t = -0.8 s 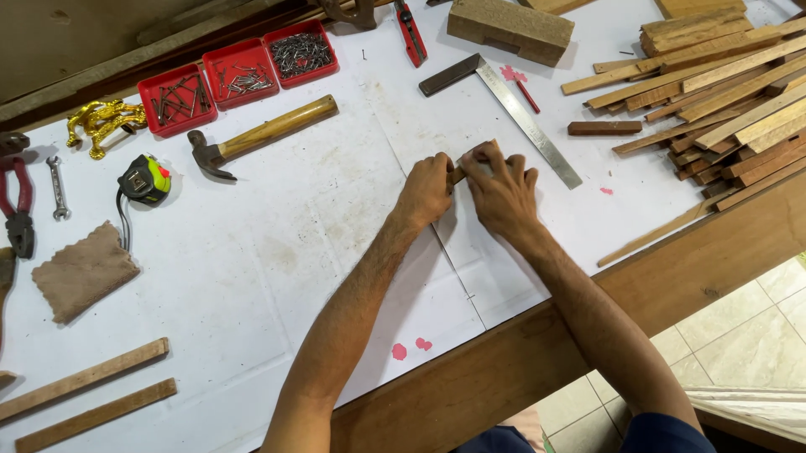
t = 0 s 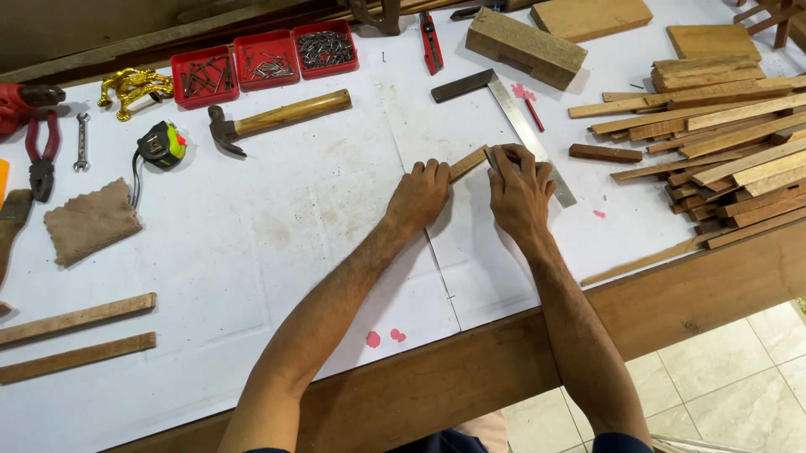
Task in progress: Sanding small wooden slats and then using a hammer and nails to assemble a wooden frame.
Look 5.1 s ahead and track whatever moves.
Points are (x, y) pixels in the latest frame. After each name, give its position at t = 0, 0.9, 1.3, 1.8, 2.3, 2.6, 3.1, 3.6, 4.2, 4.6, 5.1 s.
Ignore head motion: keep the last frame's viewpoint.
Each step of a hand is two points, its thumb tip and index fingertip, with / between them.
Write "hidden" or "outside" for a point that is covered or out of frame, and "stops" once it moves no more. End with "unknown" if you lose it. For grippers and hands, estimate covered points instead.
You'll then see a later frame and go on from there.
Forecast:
small wooden slat: (456, 170) (456, 174) (456, 172) (459, 171) (451, 165) (450, 169) (461, 168) (456, 173) (448, 151) (440, 189) (436, 191)
dark sanding block: (504, 162) (486, 163) (483, 162) (505, 153) (462, 167) (471, 156) (519, 148) (491, 189) (496, 184) (457, 189) (454, 187)
left hand: (440, 186)/(439, 176) (448, 183)/(441, 183) (447, 183)/(440, 179) (447, 180)/(440, 178) (439, 173)/(436, 176) (437, 173)/(438, 174) (445, 172)/(438, 178) (451, 174)/(458, 162) (446, 185)/(446, 187) (430, 198)/(430, 209) (423, 198)/(424, 213)
right hand: (491, 174)/(494, 153) (471, 191)/(468, 170) (468, 185)/(463, 166) (491, 164)/(490, 146) (451, 189)/(448, 165) (466, 171)/(464, 151) (502, 157)/(505, 141) (479, 202)/(489, 159) (495, 181)/(501, 158) (453, 212)/(451, 196) (447, 211)/(443, 193)

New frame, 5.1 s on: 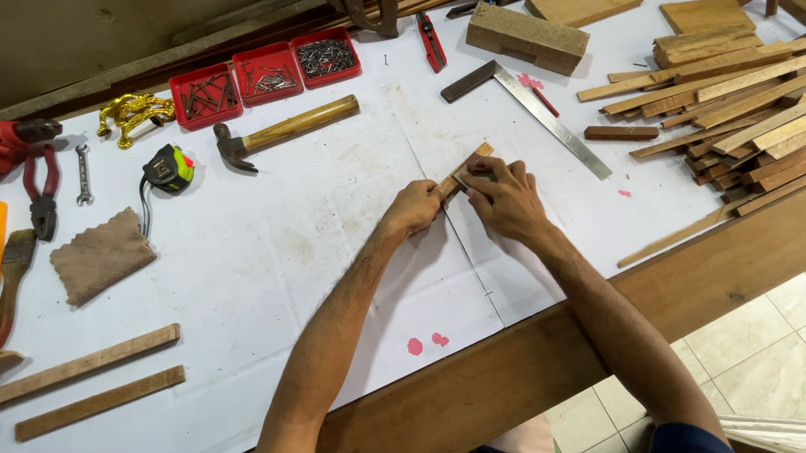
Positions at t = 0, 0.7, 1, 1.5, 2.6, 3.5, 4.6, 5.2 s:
small wooden slat: (455, 180) (454, 179) (453, 174) (454, 177) (453, 179) (445, 172) (447, 165) (446, 165)
dark sanding block: (474, 174) (476, 154) (484, 142) (480, 146) (498, 141) (465, 155) (483, 134) (485, 138)
left hand: (443, 188)/(445, 205) (448, 191)/(442, 196) (448, 198)/(440, 195) (446, 202)/(439, 197) (444, 182)/(439, 193) (433, 172)/(434, 192) (436, 175)/(431, 193) (433, 179)/(426, 199)
right hand: (469, 199)/(462, 182) (472, 169)/(469, 155) (475, 162)/(470, 148) (475, 162)/(472, 150) (491, 155)/(487, 138) (460, 181)/(455, 162) (473, 151)/(467, 132) (478, 158)/(474, 141)

